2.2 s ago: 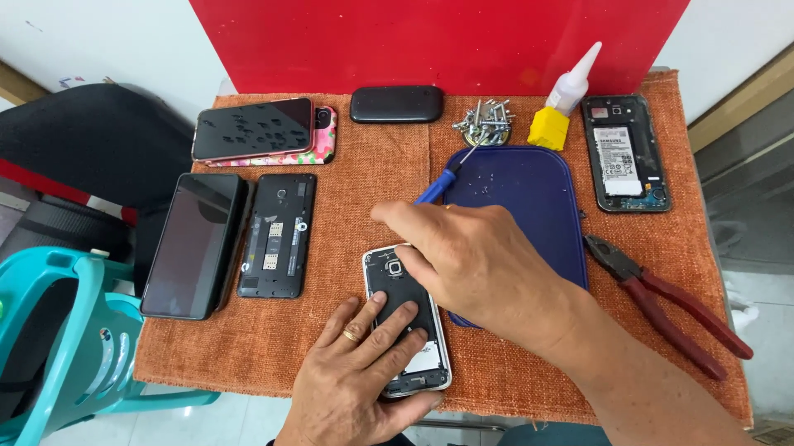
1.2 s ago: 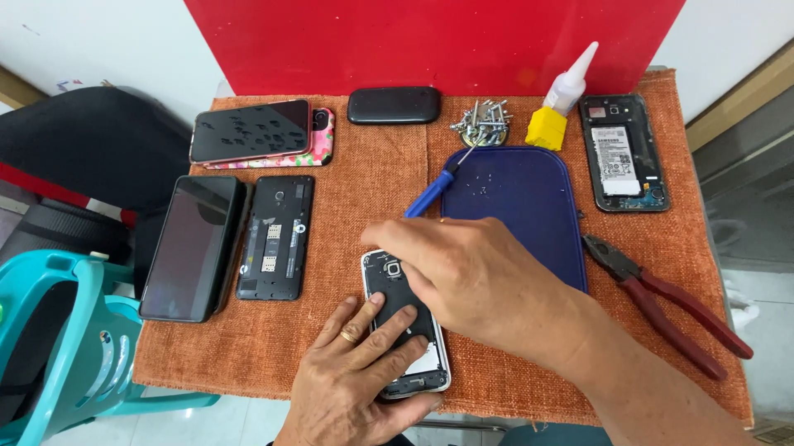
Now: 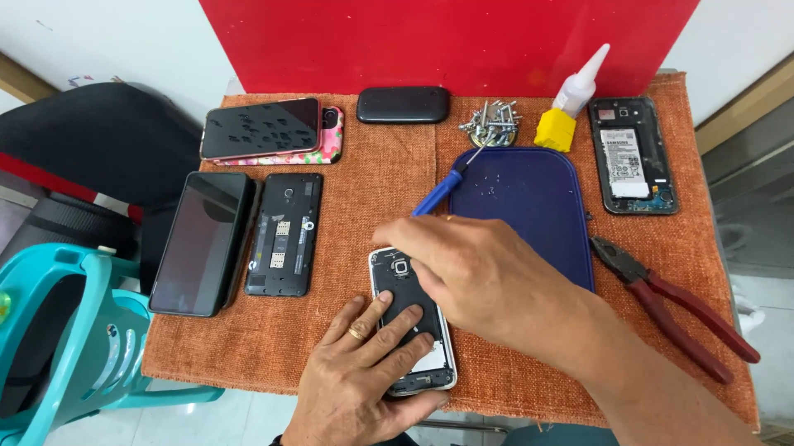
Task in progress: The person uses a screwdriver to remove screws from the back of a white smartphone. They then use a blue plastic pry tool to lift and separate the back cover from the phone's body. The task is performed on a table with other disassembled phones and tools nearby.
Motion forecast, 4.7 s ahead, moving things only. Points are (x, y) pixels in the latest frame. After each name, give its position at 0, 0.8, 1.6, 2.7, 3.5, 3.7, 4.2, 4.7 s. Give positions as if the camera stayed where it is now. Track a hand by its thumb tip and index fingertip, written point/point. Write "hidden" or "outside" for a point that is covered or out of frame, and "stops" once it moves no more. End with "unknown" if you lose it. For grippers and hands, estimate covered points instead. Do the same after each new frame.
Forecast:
right hand: (424, 258)/(384, 243) (412, 249)/(390, 235) (409, 246)/(383, 219) (413, 243)/(397, 216) (415, 241)/(394, 221) (417, 250)/(377, 232) (410, 242)/(399, 225) (422, 256)/(379, 240)

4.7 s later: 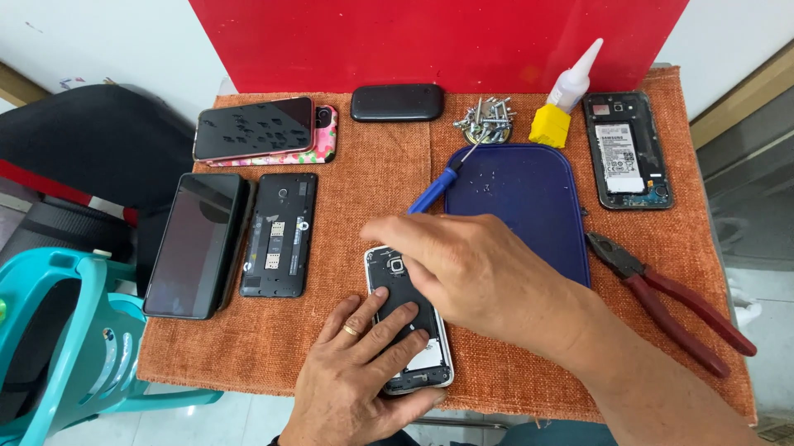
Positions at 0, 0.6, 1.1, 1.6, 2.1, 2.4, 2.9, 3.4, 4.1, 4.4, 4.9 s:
right hand: (417, 254)/(372, 239) (413, 248)/(374, 242) (417, 261)/(371, 250) (409, 244)/(389, 206) (408, 240)/(385, 214) (408, 241)/(390, 218) (409, 247)/(386, 233) (417, 254)/(375, 230) (411, 240)/(386, 221) (414, 238)/(389, 215) (407, 255)/(391, 229)

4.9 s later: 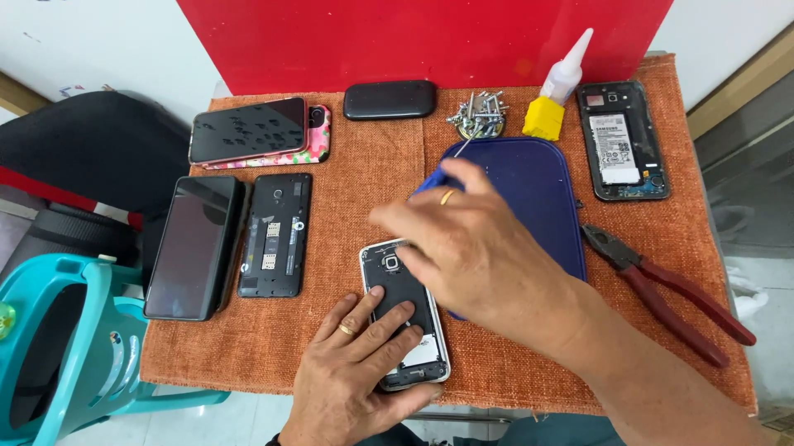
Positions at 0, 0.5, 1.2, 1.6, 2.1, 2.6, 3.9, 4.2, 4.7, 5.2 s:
right hand: (398, 252)/(380, 226) (410, 249)/(365, 233) (401, 238)/(377, 218) (413, 254)/(368, 244) (410, 239)/(378, 216) (402, 236)/(378, 208) (408, 239)/(372, 226) (403, 245)/(367, 228) (410, 238)/(377, 214) (401, 243)/(373, 215)

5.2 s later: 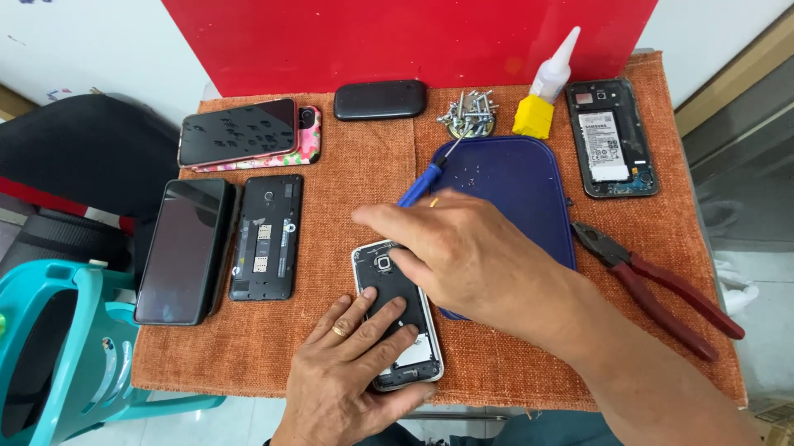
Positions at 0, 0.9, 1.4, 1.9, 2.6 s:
right hand: (391, 244)/(362, 216) (392, 242)/(362, 229) (403, 245)/(359, 223) (400, 239)/(369, 220) (395, 245)/(363, 237)

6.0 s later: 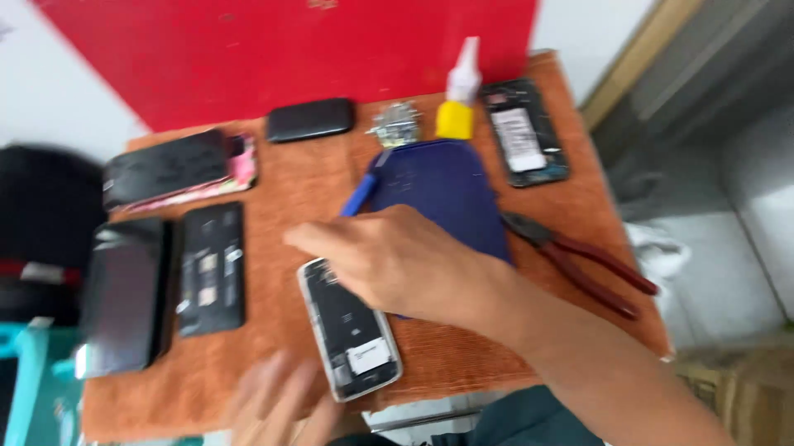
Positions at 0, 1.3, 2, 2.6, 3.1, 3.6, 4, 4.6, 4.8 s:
left hand: (365, 394)/(335, 385) (394, 386)/(373, 349) (392, 388)/(372, 349) (393, 389)/(371, 350) stops
right hand: (336, 261)/(296, 244) (327, 254)/(307, 244) (335, 262)/(294, 243) (336, 260)/(298, 237) (307, 258)/(284, 226) (305, 256)/(280, 228) (307, 257)/(263, 233) (285, 255)/(248, 226) (301, 249)/(249, 217)

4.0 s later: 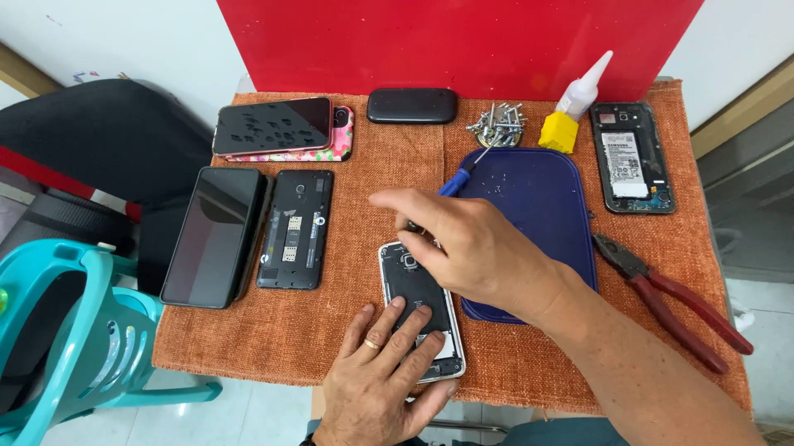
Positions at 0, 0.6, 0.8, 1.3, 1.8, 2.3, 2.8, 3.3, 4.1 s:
black precision screwdriver: (414, 229) hidden hidden hidden (435, 219) (587, 148) (562, 155) (558, 157) (563, 169)
left hand: (458, 379)/(441, 338) (456, 381)/(438, 337) (456, 380)/(438, 339) (456, 380)/(441, 336) (445, 377)/(435, 336) (449, 375)/(435, 335) (448, 377)/(434, 335) (450, 374)/(434, 335) (465, 315)/(446, 299)
right hand: (405, 233)/(375, 200) (382, 227)/(361, 191) (399, 224)/(364, 182) (383, 233)/(366, 192) (408, 212)/(398, 182) (576, 136)/(609, 87) (542, 150)/(569, 99) (544, 147)/(569, 100) (566, 149)/(579, 118)

